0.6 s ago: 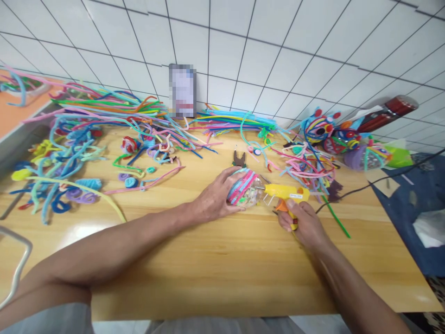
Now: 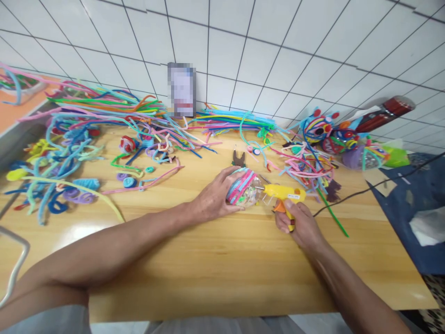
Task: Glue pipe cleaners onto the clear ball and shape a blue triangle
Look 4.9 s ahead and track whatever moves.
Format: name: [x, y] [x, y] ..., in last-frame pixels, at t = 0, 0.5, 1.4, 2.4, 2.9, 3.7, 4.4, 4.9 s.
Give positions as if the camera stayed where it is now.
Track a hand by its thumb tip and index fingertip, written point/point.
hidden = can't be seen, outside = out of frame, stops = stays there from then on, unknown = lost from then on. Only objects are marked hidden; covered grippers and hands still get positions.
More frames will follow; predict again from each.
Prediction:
right hand: [284, 199]/[286, 217] [283, 201]/[287, 222] [284, 199]/[288, 222] [285, 198]/[286, 217] [283, 199]/[281, 214] [279, 198]/[276, 215] [280, 193]/[279, 204] [282, 193]/[285, 208]

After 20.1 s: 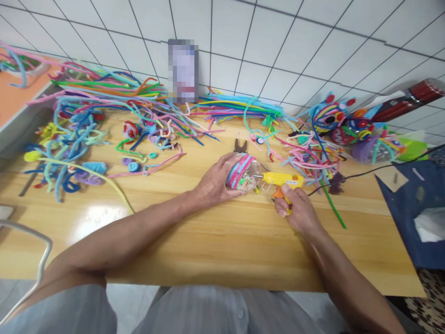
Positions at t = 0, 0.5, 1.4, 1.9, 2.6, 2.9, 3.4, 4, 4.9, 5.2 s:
yellow hot glue gun: [284, 181] [282, 183] [278, 183] [279, 180] [278, 179] [278, 180] [278, 180] [275, 183] [275, 184] [278, 181]
right hand: [282, 184]/[287, 200] [280, 186]/[285, 202] [277, 186]/[278, 198] [280, 182]/[278, 196] [278, 182]/[277, 196] [279, 183]/[278, 196] [279, 182]/[277, 195] [277, 185]/[275, 199] [276, 187]/[275, 201] [278, 186]/[278, 199]

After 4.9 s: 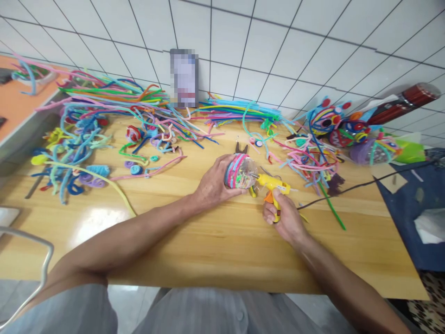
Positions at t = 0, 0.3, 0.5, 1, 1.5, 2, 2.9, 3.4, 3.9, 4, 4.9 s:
yellow hot glue gun: [273, 186] [276, 183] [275, 185] [279, 182] [274, 185] [276, 186] [283, 182] stops
left hand: [247, 193]/[238, 156] [248, 194]/[240, 156] [247, 194]/[240, 156] [247, 194]/[240, 156] [247, 193]/[240, 156] [246, 193]/[241, 157] [245, 194]/[243, 162] stops
right hand: [274, 189]/[274, 202] [276, 187]/[277, 200] [274, 189]/[278, 202] [277, 187]/[277, 200] [274, 188]/[275, 200] [275, 190]/[279, 206] [280, 187]/[287, 199] [279, 188]/[284, 199] [281, 186]/[288, 198] stops

